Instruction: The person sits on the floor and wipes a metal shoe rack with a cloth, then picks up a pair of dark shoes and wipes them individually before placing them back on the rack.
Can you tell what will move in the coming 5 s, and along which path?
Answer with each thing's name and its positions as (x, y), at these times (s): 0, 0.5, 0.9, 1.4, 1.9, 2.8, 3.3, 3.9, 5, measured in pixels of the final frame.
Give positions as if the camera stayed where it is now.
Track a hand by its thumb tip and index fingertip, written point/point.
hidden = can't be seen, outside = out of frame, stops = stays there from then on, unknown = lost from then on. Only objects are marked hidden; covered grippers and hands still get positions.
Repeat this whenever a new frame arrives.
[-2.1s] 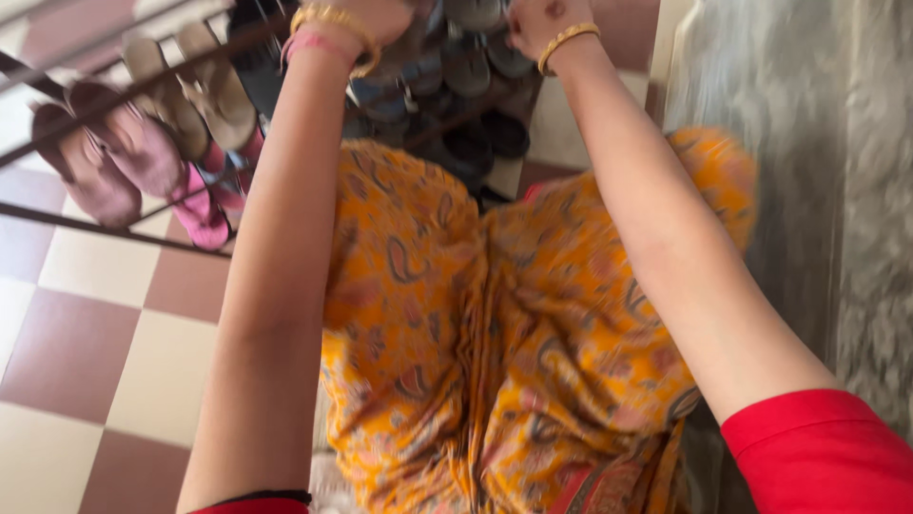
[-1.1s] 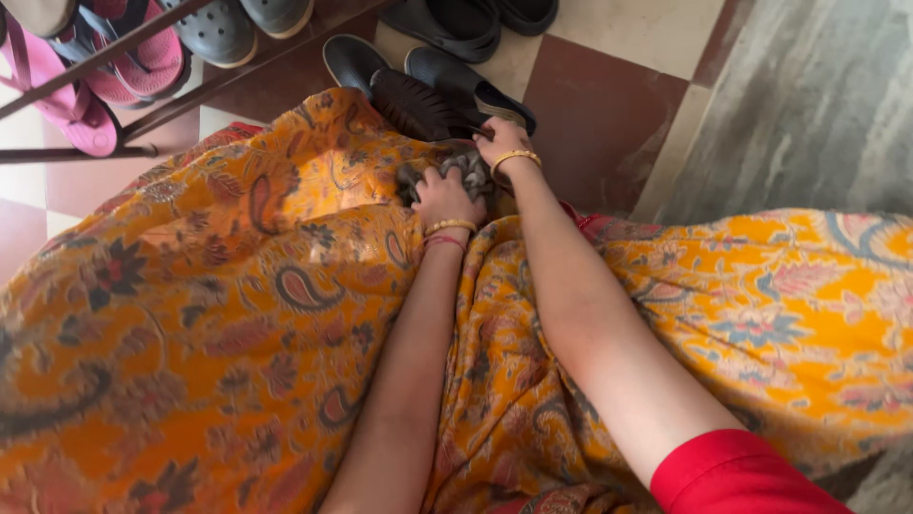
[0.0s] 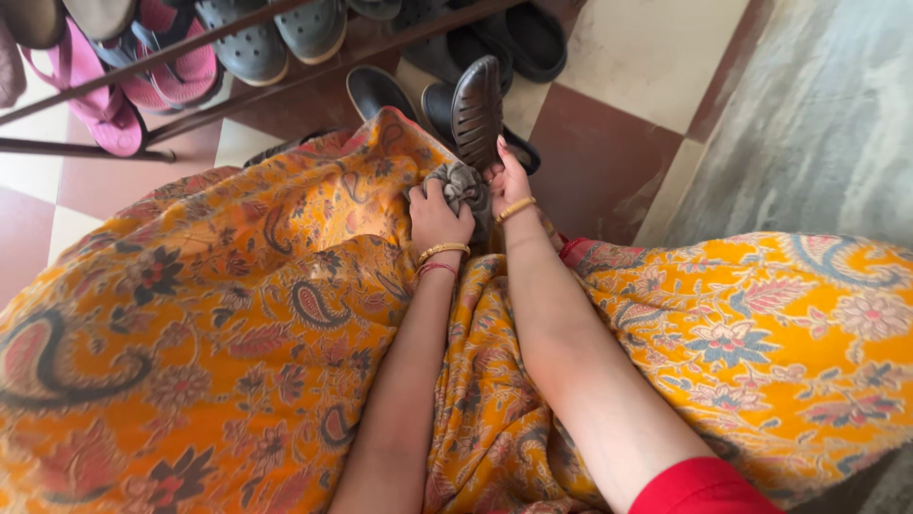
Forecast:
grey checked cloth: (461, 188) (561, 199) (623, 343) (556, 287) (525, 304) (666, 236) (662, 122) (555, 57) outside
dark brown slotted shoe: (478, 111) (601, 102) (750, 156) (618, 122) (583, 73) hidden outside outside outside
left hand: (464, 203)/(442, 185) (555, 209)/(531, 182) (618, 324)/(629, 273) (540, 248)/(566, 200) (501, 263)/(524, 210) (601, 236)/(685, 147) (642, 126)/(677, 57) (549, 87)/outside outside
right hand: (503, 140)/(495, 145) (625, 117)/(599, 120) (700, 125)/(686, 145) (633, 94)/(604, 117) (605, 102)/(590, 78) outside outside outside outside

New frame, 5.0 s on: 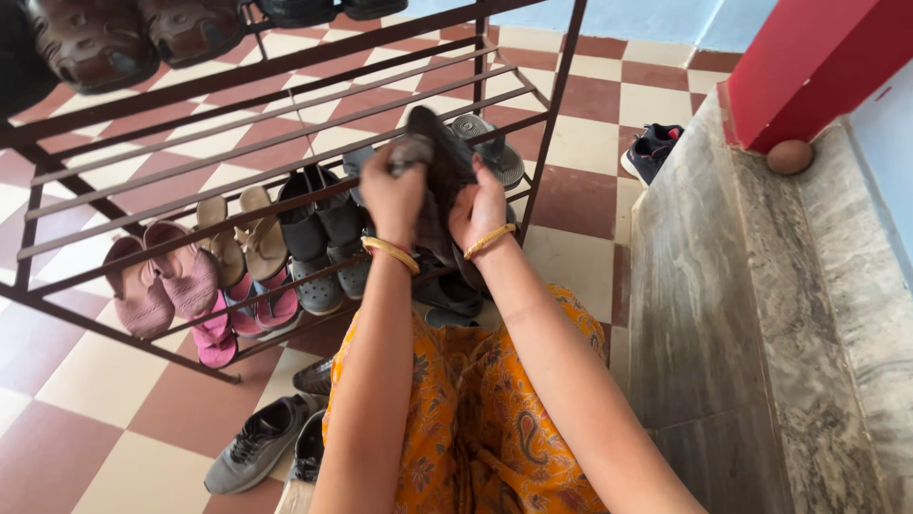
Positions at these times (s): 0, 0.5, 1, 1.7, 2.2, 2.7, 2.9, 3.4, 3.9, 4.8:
grey checked cloth: (412, 154) (387, 150) (385, 150) (425, 178) (435, 177) (411, 177) (415, 166) (436, 173) (452, 181) (372, 147)
dark brown slotted shoe: (447, 164) (426, 157) (424, 151) (416, 138) (434, 132) (412, 136) (408, 126) (435, 129) (454, 127) (413, 159)
left hand: (415, 161)/(409, 139) (396, 162)/(388, 131) (393, 166)/(381, 131) (416, 183)/(410, 154) (424, 185)/(426, 157) (404, 177)/(406, 156) (406, 176)/(408, 149) (428, 183)/(422, 160) (448, 187)/(442, 168) (376, 158)/(368, 137)
right hand: (477, 158)/(454, 160) (460, 158)/(454, 156) (461, 159)/(454, 154) (459, 163)/(450, 162) (463, 152)/(446, 148) (454, 158)/(431, 159) (453, 156)/(434, 153) (476, 160)/(446, 160) (481, 148)/(456, 148) (444, 159)/(416, 155)

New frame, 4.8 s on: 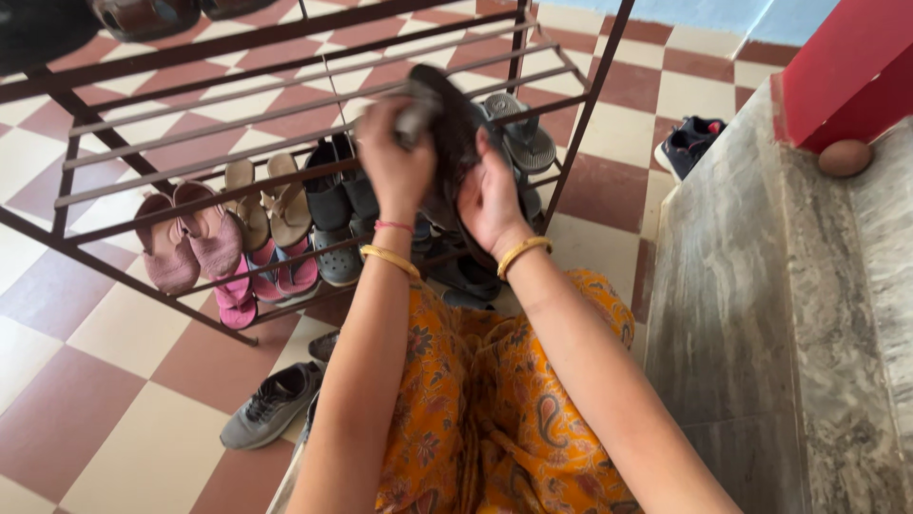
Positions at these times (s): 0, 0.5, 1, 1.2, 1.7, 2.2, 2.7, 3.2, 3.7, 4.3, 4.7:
grey checked cloth: (415, 120) (422, 125) (436, 122) (449, 140) (422, 116) (437, 117) (493, 159) (496, 145) (474, 145) (475, 131) (540, 109)
dark brown slotted shoe: (454, 136) (454, 159) (467, 147) (473, 141) (460, 141) (476, 136) (501, 120) (500, 120) (535, 172) (550, 146) (571, 119)
left hand: (418, 131)/(413, 110) (425, 131)/(425, 108) (444, 120)/(440, 100) (453, 146)/(445, 124) (433, 130)/(418, 103) (442, 123)/(432, 102) (488, 167)/(486, 142) (486, 163)/(497, 137) (464, 145)/(479, 115) (473, 152)/(483, 119) (543, 135)/(546, 92)
right hand: (486, 138)/(457, 133) (483, 143)/(447, 143) (500, 145)/(460, 144) (503, 138)/(459, 139) (512, 129)/(478, 160) (525, 125)/(474, 123) (546, 122)/(504, 120) (506, 136)/(486, 129) (483, 193)/(472, 179) (509, 161)/(503, 152) (580, 148)/(561, 133)

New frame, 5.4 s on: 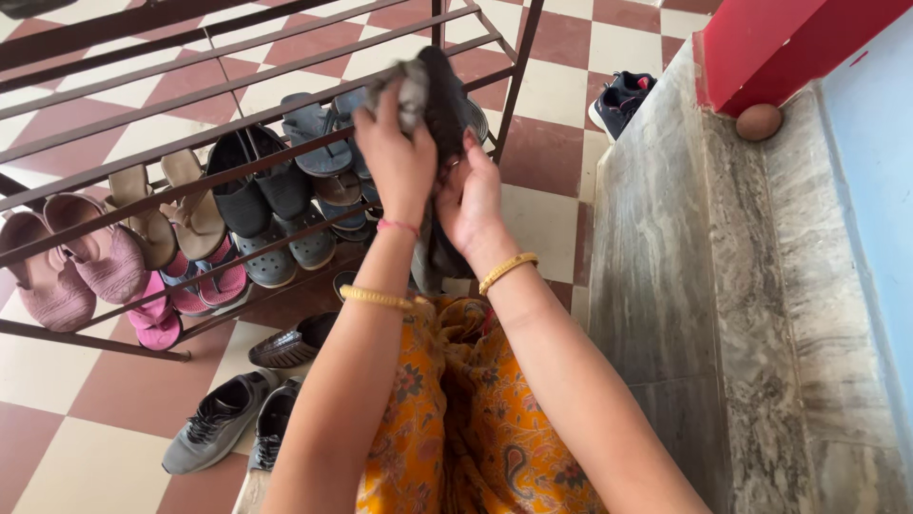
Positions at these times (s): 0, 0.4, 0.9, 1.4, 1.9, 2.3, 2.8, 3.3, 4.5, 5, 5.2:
grey checked cloth: (407, 97) (466, 98) (512, 157) (474, 119) (474, 165) (435, 107) (434, 105) (458, 239) (470, 126) (426, 117) (418, 119)
dark brown slotted shoe: (447, 121) (486, 91) (531, 102) (514, 131) (526, 80) (473, 138) (471, 148) (529, 145) (474, 148) (482, 143) (472, 138)
left hand: (419, 126)/(404, 80) (467, 144)/(461, 87) (507, 197)/(509, 140) (485, 147)/(482, 79) (486, 179)/(481, 141) (458, 120)/(438, 78) (443, 125)/(422, 71) (464, 181)/(459, 156) (464, 150)/(494, 124) (468, 164)/(481, 153) (448, 151)/(455, 146)
right hand: (474, 137)/(450, 123) (508, 125)/(478, 112) (557, 118)/(526, 111) (488, 118)/(467, 117) (530, 95)/(505, 99) (500, 134)/(484, 125) (498, 134)/(480, 124) (570, 118)/(542, 108) (496, 182)/(488, 179) (510, 178)/(494, 171) (497, 181)/(487, 172)

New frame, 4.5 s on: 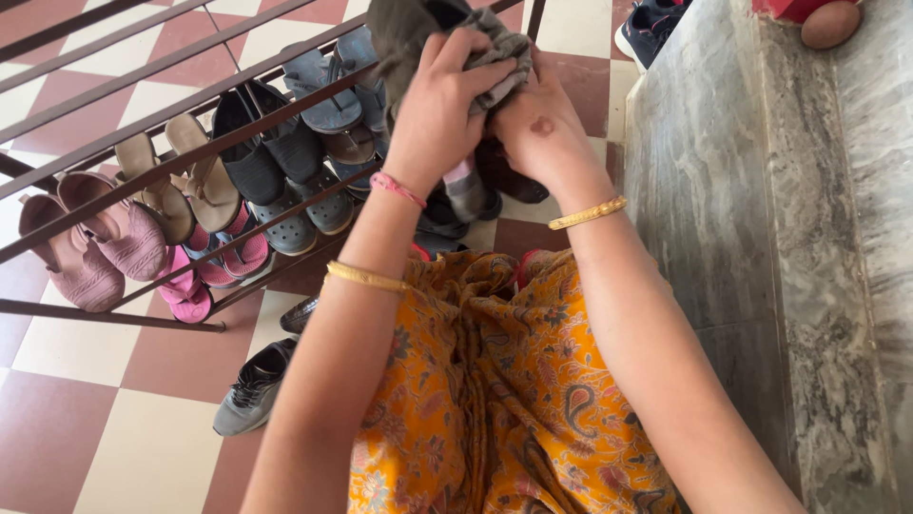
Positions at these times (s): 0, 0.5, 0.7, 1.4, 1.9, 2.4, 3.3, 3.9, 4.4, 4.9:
grey checked cloth: (478, 64) (429, 61) (420, 64) (430, 97) (463, 99) (471, 116) (451, 139) (452, 151) (446, 156) (441, 158)
dark brown slotted shoe: (485, 93) (493, 84) (481, 80) (473, 119) (511, 107) (542, 83) (564, 48) (488, 51) (544, 64) (546, 58)
left hand: (473, 94)/(505, 59) (479, 111)/(493, 97) (457, 98)/(463, 91) (427, 74)/(431, 69) (437, 87)/(457, 55) (431, 67)/(452, 29) (417, 56)/(424, 64) (435, 32)/(424, 60) (430, 36)/(423, 66) (425, 44)/(416, 73)
right hand: (512, 129)/(502, 126) (527, 122)/(509, 116) (512, 127)/(501, 118) (506, 152)/(492, 131) (511, 119)/(526, 86) (533, 63)/(543, 60) (603, 29)/(574, 16) (512, 74)/(486, 59) (512, 56)/(509, 42) (512, 56)/(504, 44)

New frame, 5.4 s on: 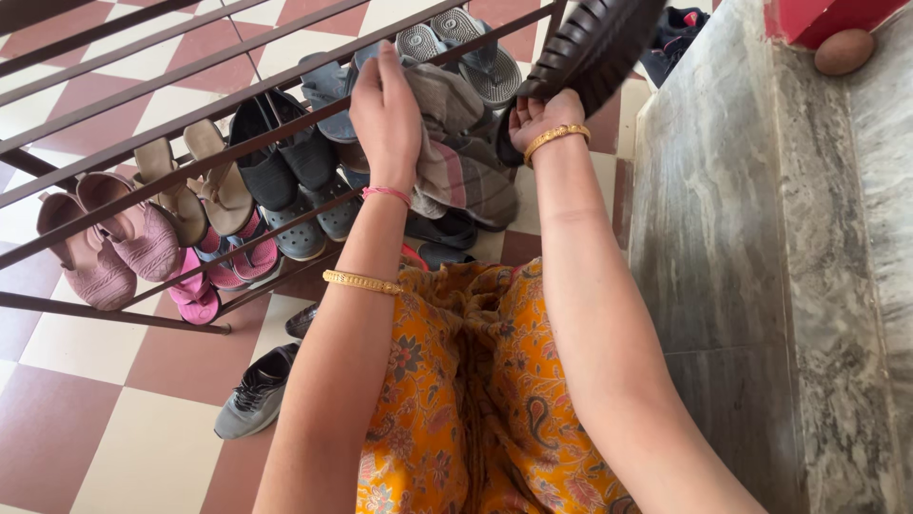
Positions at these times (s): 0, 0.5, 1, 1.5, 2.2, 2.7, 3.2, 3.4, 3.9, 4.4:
grey checked cloth: (454, 150) (448, 110) (417, 231) (435, 234) (454, 115) (458, 118) (443, 142) (438, 193) (416, 300) (372, 330)
dark brown slotted shoe: (596, 54) (480, 110) (509, 83) (474, 85) (415, 25) (414, 27) hidden hidden hidden hidden
dark brown slotted shoe: (301, 323) (301, 323) (301, 323) (301, 323) (301, 323) (301, 323) (301, 323) (301, 323) (301, 323) (329, 299)
left hand: (383, 44)/(402, 80) (391, 31)/(398, 43) (455, 103)/(421, 58) (470, 145)/(442, 147) (427, 49)/(432, 65) (447, 52)/(392, 48) (425, 65)/(410, 76) (426, 122)/(416, 140) (401, 264)/(397, 271) (398, 281)/(385, 281)
right hand: (560, 92)/(539, 81) (500, 75)/(494, 88) (534, 54)/(533, 57) (488, 69)/(488, 57) (454, 89)/(470, 70) (448, 100)/(469, 84) (448, 136)/(460, 107) (443, 187)/(445, 156) (419, 229)/(417, 223) (402, 277)/(403, 274)

